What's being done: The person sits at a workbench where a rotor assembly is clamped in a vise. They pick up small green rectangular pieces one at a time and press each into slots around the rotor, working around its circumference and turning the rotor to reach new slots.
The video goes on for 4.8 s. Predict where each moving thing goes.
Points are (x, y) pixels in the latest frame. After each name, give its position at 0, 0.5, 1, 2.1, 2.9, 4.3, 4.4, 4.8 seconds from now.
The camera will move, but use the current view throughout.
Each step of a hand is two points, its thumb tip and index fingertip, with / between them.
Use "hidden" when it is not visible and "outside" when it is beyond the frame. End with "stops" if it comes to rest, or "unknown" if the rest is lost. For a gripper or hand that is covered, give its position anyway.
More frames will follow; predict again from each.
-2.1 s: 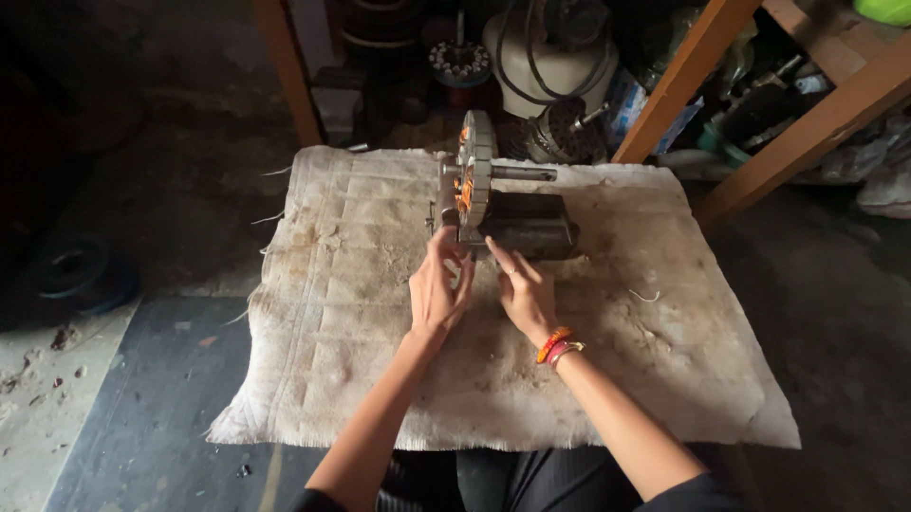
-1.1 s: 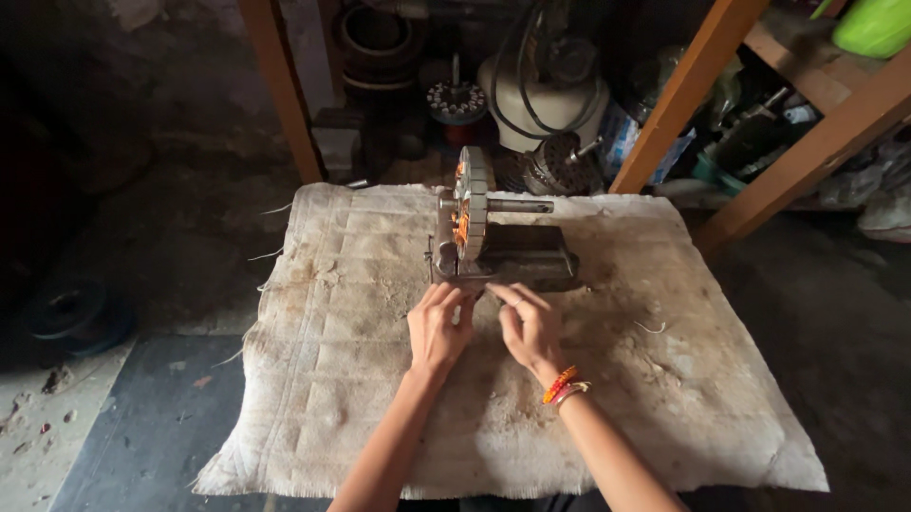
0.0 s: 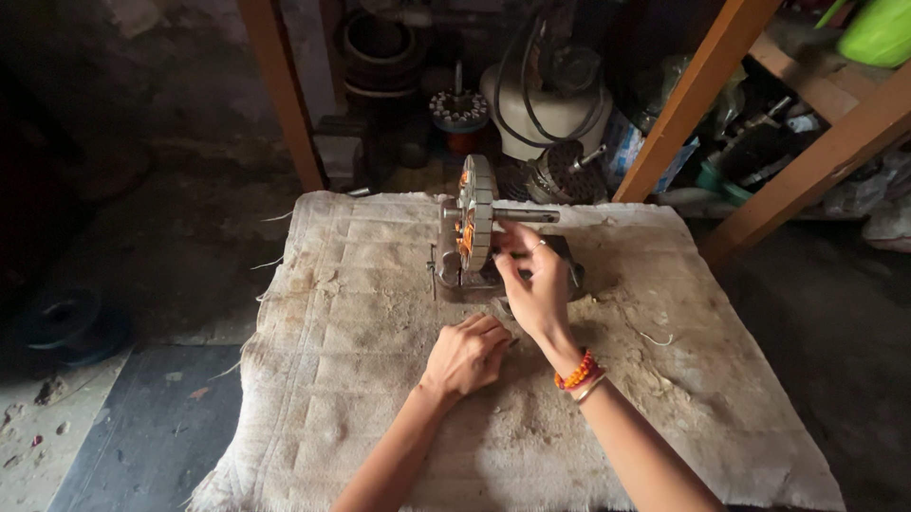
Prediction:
left hand: (504, 346)/(506, 341) (506, 349)/(508, 344) (504, 350)/(509, 342) (489, 304)/(473, 274) (449, 222)/(452, 211) (489, 236)/(464, 194) (479, 235)/(462, 201) (462, 209)/(456, 200)
right hand: (498, 254)/(499, 226) (506, 237)/(498, 217) (498, 222)/(493, 211) (507, 247)/(500, 241) (507, 224)/(490, 213) (506, 242)/(489, 231) (504, 251)/(485, 239) (499, 211)/(480, 206)

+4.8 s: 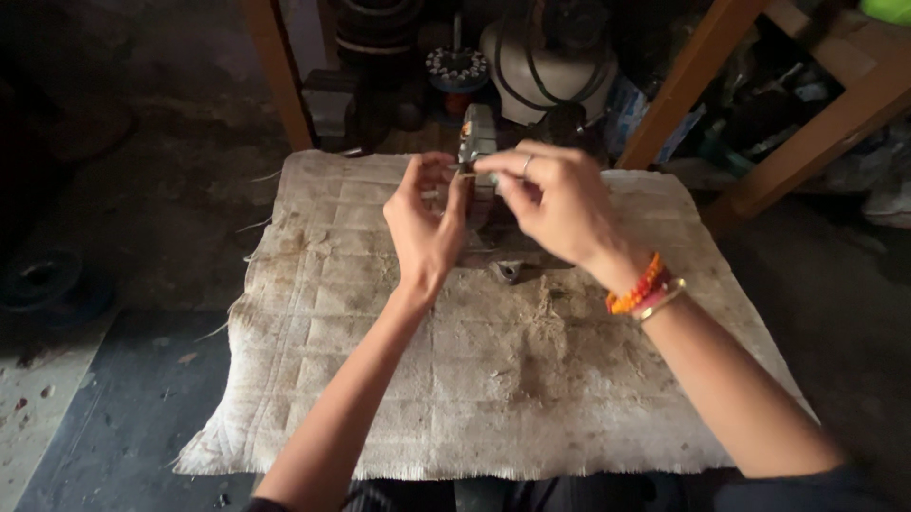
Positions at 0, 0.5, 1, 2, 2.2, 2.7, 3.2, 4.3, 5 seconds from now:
left hand: (459, 172)/(454, 163) (464, 163)/(464, 156) (453, 192)/(454, 171) (475, 187)/(460, 168) (458, 186)/(452, 173) (459, 169)/(455, 158) (459, 168)/(455, 171) (479, 240)/(467, 185) (480, 228)/(468, 172)
right hand: (498, 174)/(478, 168) (518, 156)/(508, 148) (521, 208)/(507, 197) (527, 209)/(502, 192) (523, 202)/(505, 183) (514, 146)/(500, 137) (520, 150)/(504, 145) (522, 250)/(509, 224) (511, 271)/(493, 240)

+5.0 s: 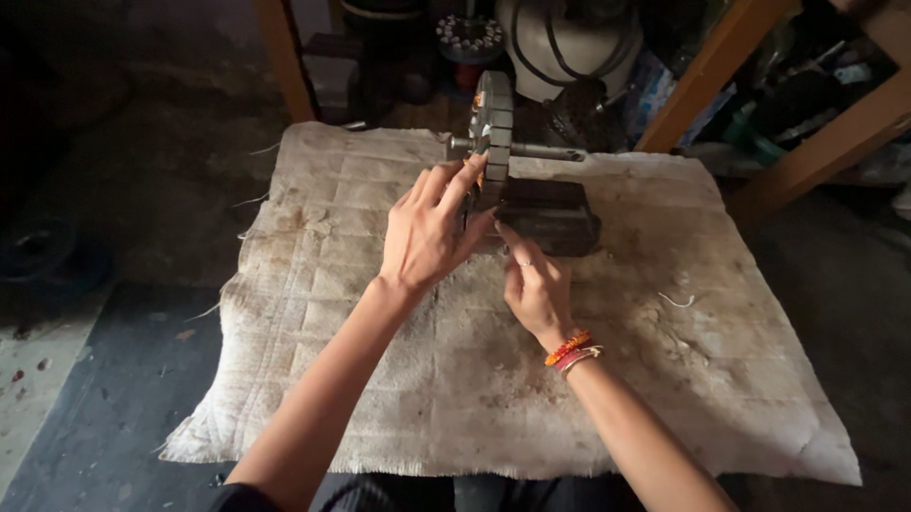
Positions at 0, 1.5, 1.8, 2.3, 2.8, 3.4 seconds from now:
left hand: (488, 211)/(478, 150) (470, 149)/(466, 137) (478, 152)/(470, 135) (454, 173)/(435, 149) (518, 204)/(532, 194) (506, 239)/(519, 226)
right hand: (519, 257)/(502, 224) (513, 253)/(498, 228) (510, 258)/(492, 232) (510, 259)/(493, 235) (535, 280)/(527, 257) (512, 189)/(509, 179)

